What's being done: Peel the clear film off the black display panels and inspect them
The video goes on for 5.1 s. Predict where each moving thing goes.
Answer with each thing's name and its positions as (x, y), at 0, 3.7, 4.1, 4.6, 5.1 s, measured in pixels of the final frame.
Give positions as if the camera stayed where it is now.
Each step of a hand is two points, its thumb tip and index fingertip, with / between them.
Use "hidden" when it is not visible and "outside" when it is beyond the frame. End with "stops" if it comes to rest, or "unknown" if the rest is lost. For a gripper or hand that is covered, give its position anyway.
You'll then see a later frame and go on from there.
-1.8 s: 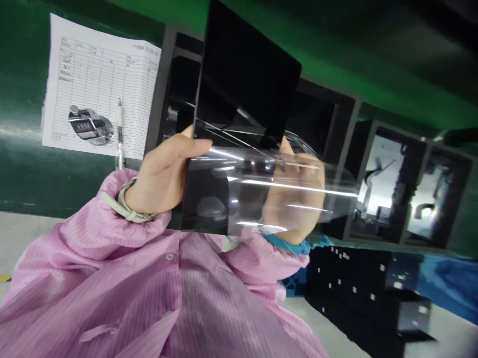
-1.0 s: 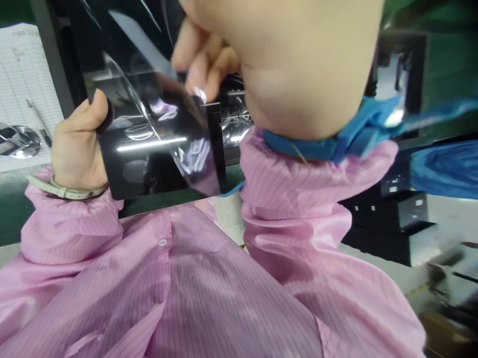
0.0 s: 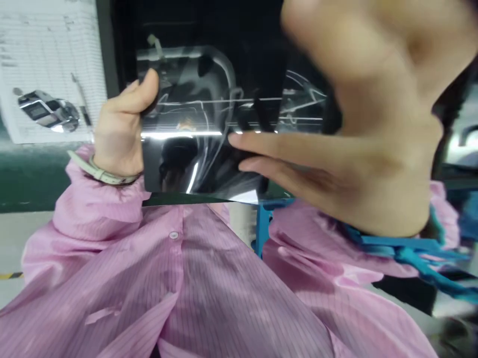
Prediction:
left hand: (156, 73)/(185, 71) (284, 76)/(278, 9) unknown
right hand: (264, 128)/(315, 108) outside (392, 68)/(358, 57) (181, 133)/(176, 146) unknown

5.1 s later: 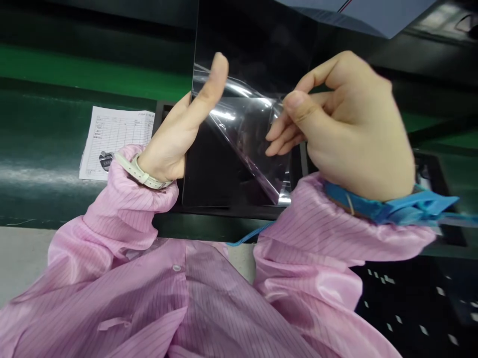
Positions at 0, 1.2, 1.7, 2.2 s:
black display panel: (246, 99) hidden (166, 75) (181, 100)
clear protective film: (250, 124) outside (183, 71) (169, 90)
right hand: (281, 88)/(293, 101) (378, 53)/(355, 79) (241, 130)/(250, 88) (188, 188)/(184, 179)

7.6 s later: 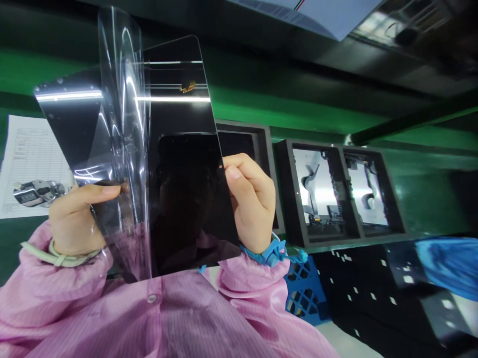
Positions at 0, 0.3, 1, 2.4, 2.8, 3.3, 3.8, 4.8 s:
black display panel: (149, 161) (150, 161) (146, 191) (160, 146) (161, 143) (167, 197) (162, 192) (232, 181)
clear protective film: (124, 151) (124, 152) (147, 189) (114, 142) (114, 144) (161, 201) (154, 225) (234, 188)
right hand: (226, 167)/(208, 178) (225, 168)/(215, 168) (197, 211)/(172, 166) (232, 183)/(219, 181) (232, 187)/(222, 182) (209, 177)/(205, 169) (218, 177)/(221, 168) (242, 176)/(251, 165)

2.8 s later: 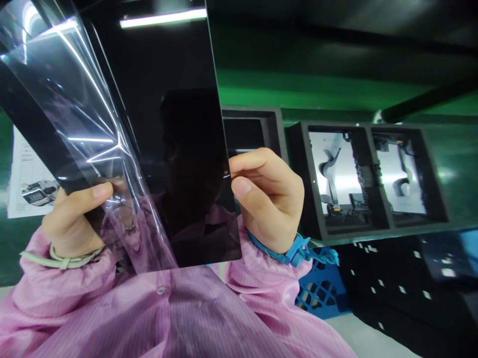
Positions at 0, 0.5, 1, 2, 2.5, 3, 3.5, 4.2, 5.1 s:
black display panel: hidden (130, 207) (119, 206) (240, 177) (244, 185) stops
clear protective film: (93, 139) (149, 198) (145, 224) (239, 179) (245, 191) stops
black display panel: hidden hidden hidden (148, 184) (149, 185) (156, 184) (37, 172) (145, 208) (155, 226)
clear protective film: hidden hidden hidden (149, 189) (150, 191) (157, 187) (35, 173) (145, 208) (163, 288)
black display panel: hidden hidden hidden hidden hidden (175, 175) (184, 156) hidden hidden
left hand: (114, 181)/(107, 168) (162, 204)/(149, 179) (159, 201)/(150, 178) (129, 195)/(118, 163) (114, 202)/(104, 174) (122, 167)/(126, 169) (14, 161)/outside (114, 233)/(109, 200) (134, 248)/(136, 220)
right hand: (232, 179)/(221, 174) (208, 169)/(203, 160) (218, 169)/(222, 159) (249, 166)/(259, 153) (171, 183)/(185, 151) (193, 175)/(195, 159) (207, 167)/(209, 151) (235, 149)/(220, 141) outside

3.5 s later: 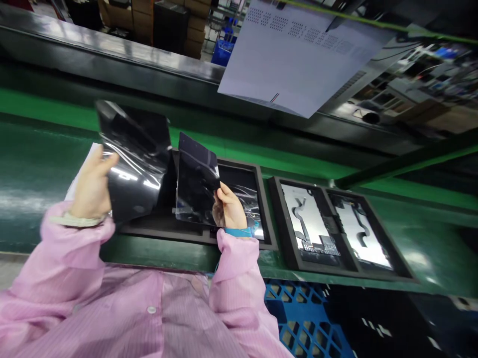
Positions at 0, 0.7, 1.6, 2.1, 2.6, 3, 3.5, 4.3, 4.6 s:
black display panel: (134, 161) (177, 194) (179, 202) (183, 200) (178, 200) (178, 199) (166, 205) (160, 204) (165, 211)
clear protective film: (134, 161) (177, 194) (185, 228) (180, 224) (172, 234) (168, 238) (163, 234) (159, 232) (162, 225)
left hand: (127, 154)/(120, 146) (161, 201)/(156, 188) (164, 219)/(164, 207) (165, 227)/(166, 220) (168, 234)/(172, 222) (168, 236)/(170, 232) (167, 228)/(168, 221) (167, 225)/(166, 218) (163, 211)/(163, 200)
right hand: (214, 190)/(216, 181) (233, 175)/(224, 173) (242, 253)/(234, 264) (221, 239)/(205, 220) (169, 200)/(175, 164) (171, 201)/(185, 167) (167, 195)/(170, 168) (164, 194)/(170, 168) (182, 189)/(186, 166)

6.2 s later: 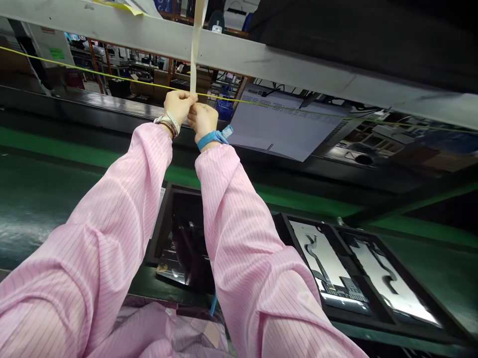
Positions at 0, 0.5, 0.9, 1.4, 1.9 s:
small piece of beige tape: (193, 97) (198, 103) (198, 103) (186, 139) (184, 206)
right hand: (190, 103)/(191, 105) (196, 101)/(191, 107) (202, 97)/(195, 106) (185, 139)/(183, 141) (184, 202)/(187, 201)

